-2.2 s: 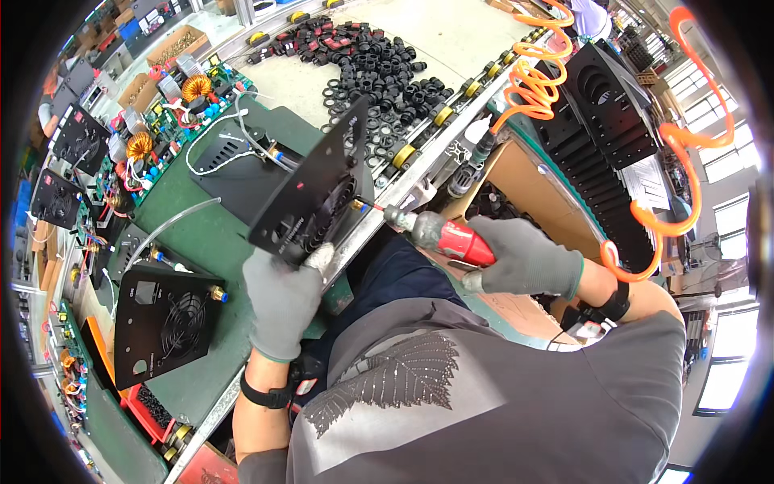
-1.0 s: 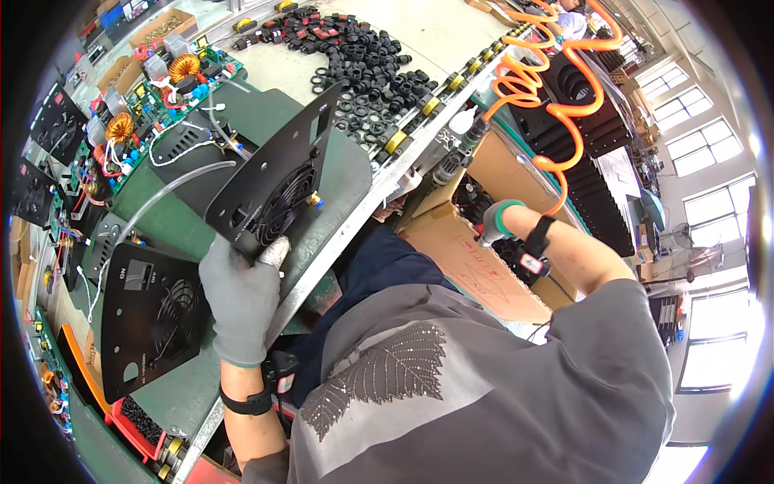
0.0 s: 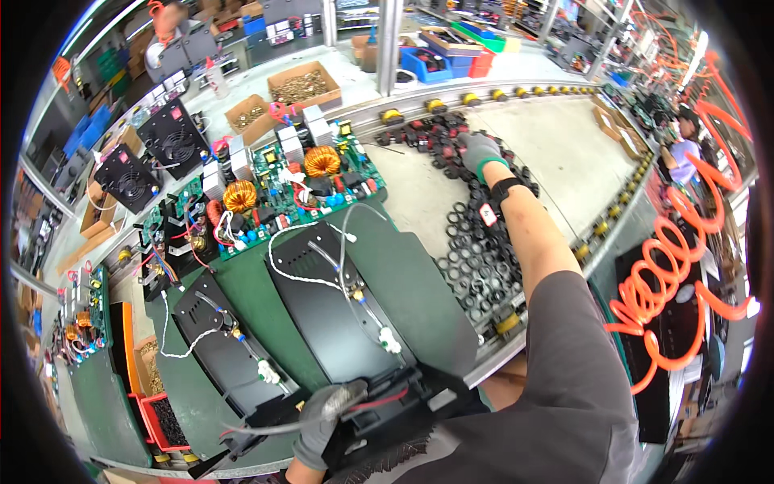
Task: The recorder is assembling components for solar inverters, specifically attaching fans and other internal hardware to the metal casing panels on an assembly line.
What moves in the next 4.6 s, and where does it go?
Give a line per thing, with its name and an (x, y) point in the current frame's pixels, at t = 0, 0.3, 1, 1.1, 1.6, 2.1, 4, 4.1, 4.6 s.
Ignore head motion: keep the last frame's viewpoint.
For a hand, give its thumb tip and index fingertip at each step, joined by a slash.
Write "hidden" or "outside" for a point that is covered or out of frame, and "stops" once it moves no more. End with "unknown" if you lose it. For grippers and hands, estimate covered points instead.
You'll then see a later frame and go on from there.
black metal casing with fan: (357, 345) (356, 351) (359, 353) (359, 348) (369, 368) stops
black metal casing with fan: (242, 369) (242, 369) (242, 369) (242, 369) (242, 369) (242, 369) (242, 369) (242, 369) (247, 395)
red rocker switch: hidden hidden hidden hidden (548, 167) (439, 464) (445, 404) stops
red rocker switch: hidden hidden hidden hidden hidden hidden outside outside (267, 464)
left hand: (361, 410)/(359, 387) (358, 412)/(351, 395) (351, 413)/(358, 386) (353, 412)/(356, 383) (358, 444)/(301, 427) (414, 448)/(419, 413) outside/(232, 482) outside/(171, 464) (218, 459)/(213, 431)
right hand: (467, 151)/(461, 138) (458, 165)/(457, 156) (458, 185)/(459, 168) (453, 186)/(456, 171) (556, 194)/(539, 139) (437, 469)/(437, 454) outside outside (288, 475)/(283, 454)

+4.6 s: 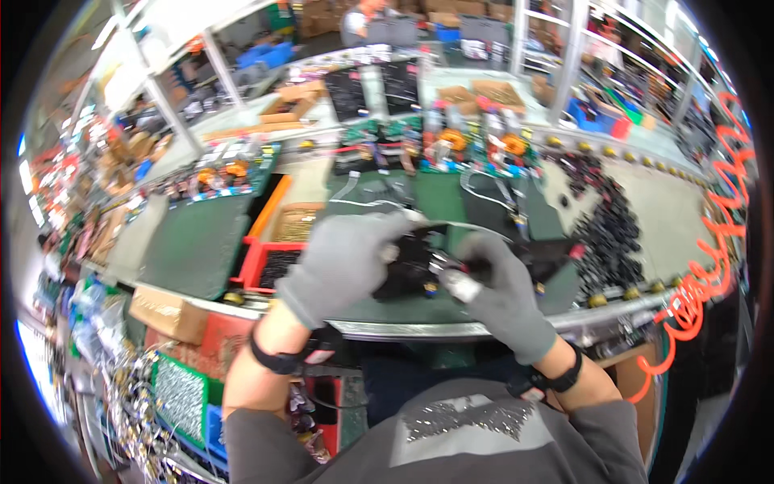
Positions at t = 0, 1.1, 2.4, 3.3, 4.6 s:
black metal casing with fan: (405, 254) (402, 250) (384, 239) stops
left hand: (385, 255)/(416, 220) (428, 259)/(425, 220) (564, 334)/(571, 317) (556, 313)/(560, 288) (559, 305)/(557, 305)
right hand: (452, 278)/(462, 256) (433, 261)/(438, 246) (566, 198)/(565, 186) (609, 207)/(609, 204) (580, 204)/(577, 203)

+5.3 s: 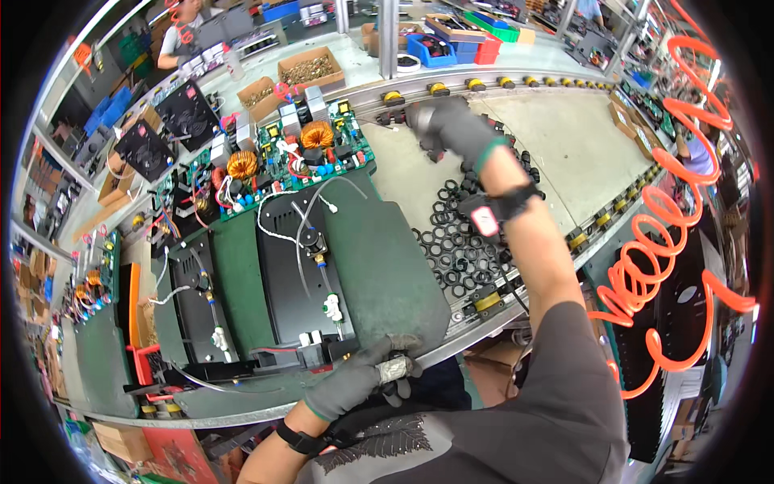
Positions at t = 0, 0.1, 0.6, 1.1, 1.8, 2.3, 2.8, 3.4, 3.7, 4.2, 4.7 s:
black metal casing with fan: (200, 333) (200, 333) (200, 333) (200, 333) (200, 333) (189, 338) (187, 332) (187, 340) stops
black plastic cable gland: hidden hidden (388, 377) (284, 398) (146, 415) (128, 400) (132, 395) (135, 389) (139, 394) (136, 401) (131, 402)
black plastic ring nut: hidden hidden hidden (377, 242) (130, 391) hidden hidden hidden hidden hidden hidden
left hand: (408, 362)/(418, 346) (408, 361)/(418, 344) (403, 391)/(406, 370) (301, 401)/(305, 388) (176, 392)/(152, 392) (151, 373)/(137, 376) (145, 376)/(147, 366) (162, 373)/(142, 368) (155, 375)/(141, 370) (161, 382)/(142, 375) (158, 381)/(138, 379)
right hand: (433, 133)/(441, 136) (490, 75)/(487, 69) (449, 183)/(446, 177) (384, 237)/(378, 228) (108, 388)/(109, 353) (139, 341)/(134, 340) (145, 342)/(142, 342) (136, 355)/(148, 344) (146, 353)/(154, 344) (144, 361)/(152, 349) (147, 351)/(155, 347)

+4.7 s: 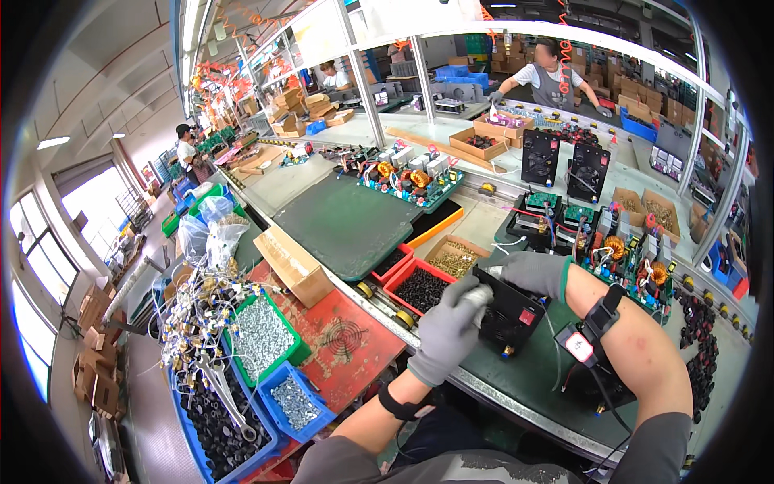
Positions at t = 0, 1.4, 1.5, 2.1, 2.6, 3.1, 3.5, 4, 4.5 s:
black metal casing with fan: (593, 382) (593, 382) (593, 382) (593, 382) (593, 382) (593, 382) (613, 363) (604, 360) (602, 361)
black plastic cable gland: hidden hidden hidden hidden (559, 387) (612, 380) (595, 360) (584, 350) (584, 353)
left hand: (489, 305)/(478, 286) (480, 307)/(473, 288) (486, 307)/(470, 287) (463, 313)/(479, 291) (538, 385)/(543, 368) (588, 394)/(590, 370) (598, 365)/(595, 347) (587, 356)/(577, 336) (589, 367)/(587, 342)
right hand: (490, 279)/(484, 281) (496, 283)/(484, 280) (496, 287)/(480, 282) (489, 277)/(486, 273) (664, 351)/(660, 344) (629, 378)/(631, 369) (623, 328)/(616, 318) (598, 341)/(590, 325) (590, 330)/(584, 324)

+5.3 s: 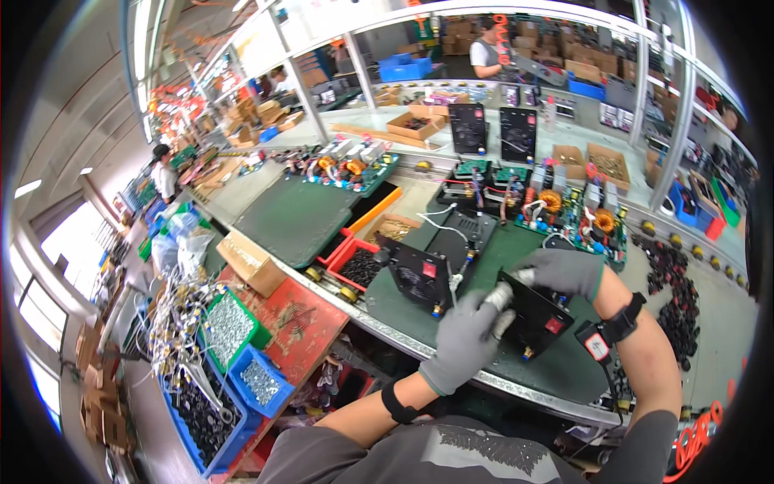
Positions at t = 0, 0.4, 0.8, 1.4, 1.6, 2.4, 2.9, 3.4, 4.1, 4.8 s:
black metal casing with fan: (429, 264) (429, 264) (429, 264) (429, 264) (429, 264) (454, 282) (460, 285) (452, 283) stops
black plastic cable gland: (502, 302) (501, 297) (494, 299) (510, 297) (512, 300) (522, 313) stops
white glue bottle: hidden hidden hidden hidden hidden hidden hidden (654, 441) (642, 395) (577, 267)
left hand: (509, 320)/(505, 292) (504, 318)/(508, 295) (511, 313)/(501, 288) (507, 317)/(514, 303) (504, 321)/(516, 311) (460, 284)/(467, 266) (454, 282)/(462, 259) (465, 388)/(469, 367) (466, 380)/(469, 371) (402, 328)/(392, 327)
right hand: (511, 278)/(509, 272) (509, 276)/(514, 278) (516, 283)/(511, 277) (523, 283)/(520, 275) (524, 286)/(514, 273) (562, 324)/(568, 312) (593, 393)/(601, 366) outside unknown

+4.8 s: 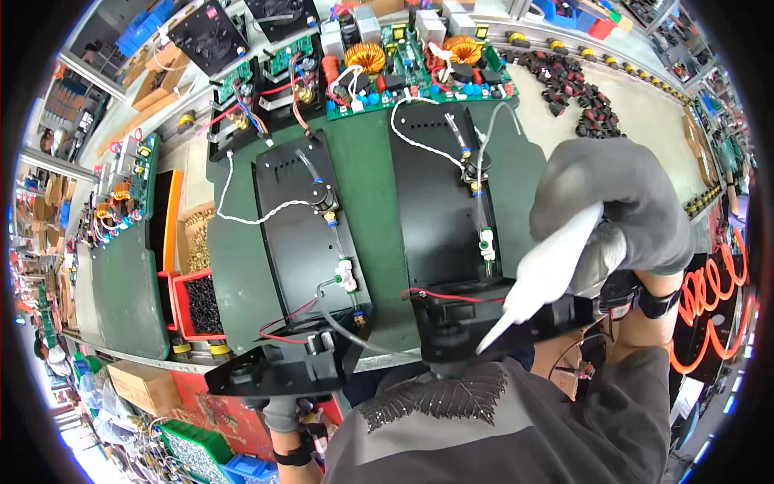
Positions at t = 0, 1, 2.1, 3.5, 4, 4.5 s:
black metal casing with fan: (466, 266) (466, 266) (466, 266) (624, 225) (683, 205) hidden
black metal casing with fan: (302, 296) (302, 296) (286, 291) (527, 229) (676, 195) hidden
white glue bottle: (547, 269) (483, 249) (193, 356) hidden (685, 307) hidden
green work pallet: (369, 206) (369, 206) (369, 206) (561, 171) (672, 211) hidden
left hand: (298, 360)/(287, 356) (294, 363)/(278, 349) (301, 358)/(287, 346) (363, 308)/(364, 312) (608, 263)/(595, 268) (402, 363)/(408, 345)
right hand: (588, 297)/(549, 231) (516, 288)/(496, 271) (286, 364)/(231, 333) unknown

